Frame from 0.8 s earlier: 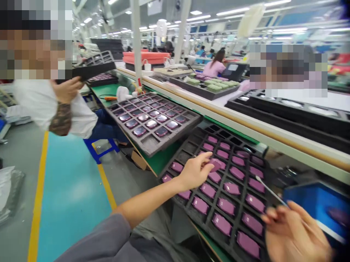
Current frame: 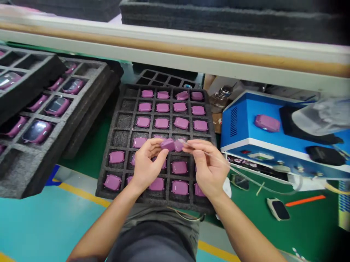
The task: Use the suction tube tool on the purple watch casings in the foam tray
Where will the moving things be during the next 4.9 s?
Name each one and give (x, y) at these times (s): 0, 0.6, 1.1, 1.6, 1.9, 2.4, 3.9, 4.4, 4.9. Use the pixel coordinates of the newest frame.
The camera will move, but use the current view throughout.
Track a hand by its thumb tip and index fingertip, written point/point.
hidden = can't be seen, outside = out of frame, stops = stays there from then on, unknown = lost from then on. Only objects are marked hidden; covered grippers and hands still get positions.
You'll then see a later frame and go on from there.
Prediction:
clear suction tube tool: (224, 164) (229, 164) (229, 166) (229, 167) (227, 165) (225, 162) (225, 162) (224, 161) (231, 167)
purple watch casing: (167, 145) (167, 145) (171, 148) (172, 149) (171, 149) (167, 144) (166, 144) (166, 144) (175, 146)

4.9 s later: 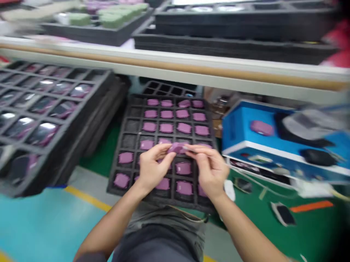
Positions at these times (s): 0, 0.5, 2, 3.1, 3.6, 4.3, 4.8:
clear suction tube tool: (228, 166) (226, 173) (227, 168) (226, 162) (228, 161) (233, 159) (233, 159)
purple watch casing: (177, 148) (129, 146) (127, 142) stops
purple watch casing: (23, 166) (23, 166) (178, 148) (181, 146) (181, 145) (181, 142) (181, 142)
left hand: (173, 154)/(171, 148) (120, 144)/(128, 139) (179, 150)/(177, 142) (185, 151)/(182, 142) (184, 150)/(182, 141) (185, 149)/(179, 138) (185, 148)/(180, 137)
right hand: (197, 153)/(191, 152) (197, 156)/(192, 154) (199, 152)/(193, 150) (198, 150)/(192, 148) (197, 150)/(192, 147) (199, 146)/(192, 143) (199, 146)/(192, 143)

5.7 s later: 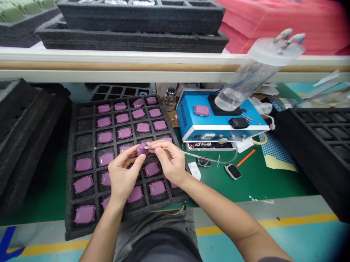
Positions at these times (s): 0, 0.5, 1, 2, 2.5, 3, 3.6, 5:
clear suction tube tool: (186, 154) (187, 152) (190, 159) (181, 161) (177, 162) (187, 155) (185, 154) (190, 150)
purple watch casing: (143, 150) (143, 148) (144, 151) (86, 145) stops
left hand: (147, 154)/(141, 146) (148, 154)/(140, 145) (137, 156)/(138, 145) unknown

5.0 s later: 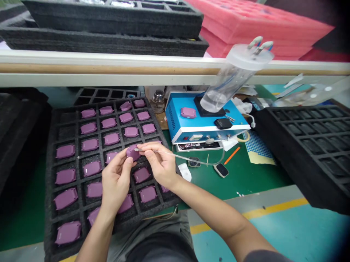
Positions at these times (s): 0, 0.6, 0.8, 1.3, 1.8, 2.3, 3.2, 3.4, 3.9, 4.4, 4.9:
clear suction tube tool: (177, 156) (177, 155) (177, 156) (177, 155) (177, 155) (179, 155) (174, 171) (168, 171) (177, 175) (175, 162) (173, 162)
purple watch casing: (133, 153) (133, 152) (133, 152) (133, 153) (133, 152) (134, 151) (69, 145) (69, 136) stops
purple watch casing: outside outside outside outside outside outside outside outside outside (134, 157) (133, 157)
left hand: (135, 156)/(133, 148) (135, 156)/(133, 148) (135, 155)/(133, 148) (135, 155)/(133, 148) (135, 156)/(133, 148) (135, 155)/(133, 147) (68, 153)/(74, 146) (3, 223)/(23, 205) outside (136, 162)/(135, 153) (137, 162)/(135, 153)
right hand: (146, 152)/(141, 152) (146, 151)/(140, 151) (146, 151)/(141, 151) (146, 151)/(140, 150) (145, 151)/(140, 151) (146, 150)/(140, 150) (147, 166)/(146, 162) (149, 166)/(149, 165) (150, 167)/(148, 164) (149, 157)/(145, 156) (148, 156)/(144, 156)

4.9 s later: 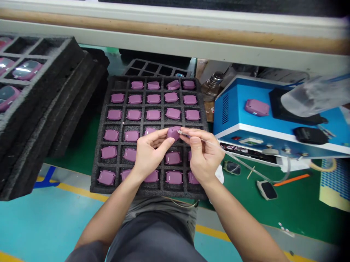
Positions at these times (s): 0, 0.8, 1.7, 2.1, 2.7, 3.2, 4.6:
clear suction tube tool: (225, 151) (227, 151) (231, 148) (231, 148) (231, 149) (231, 148) (220, 145)
purple watch casing: (174, 132) (174, 133) (171, 129) (171, 129) (172, 129) (171, 129) (117, 86)
left hand: (178, 139)/(176, 130) (178, 140)/(176, 130) (179, 136)/(171, 126) (179, 136)/(171, 126) (178, 137)/(172, 126) (179, 136)/(171, 126) (121, 81)/(123, 81)
right hand: (193, 137)/(188, 135) (192, 137)/(187, 135) (193, 132)/(186, 130) (193, 132)/(185, 130) (193, 132)/(186, 130) (193, 132)/(184, 130) (190, 113)/(190, 103)

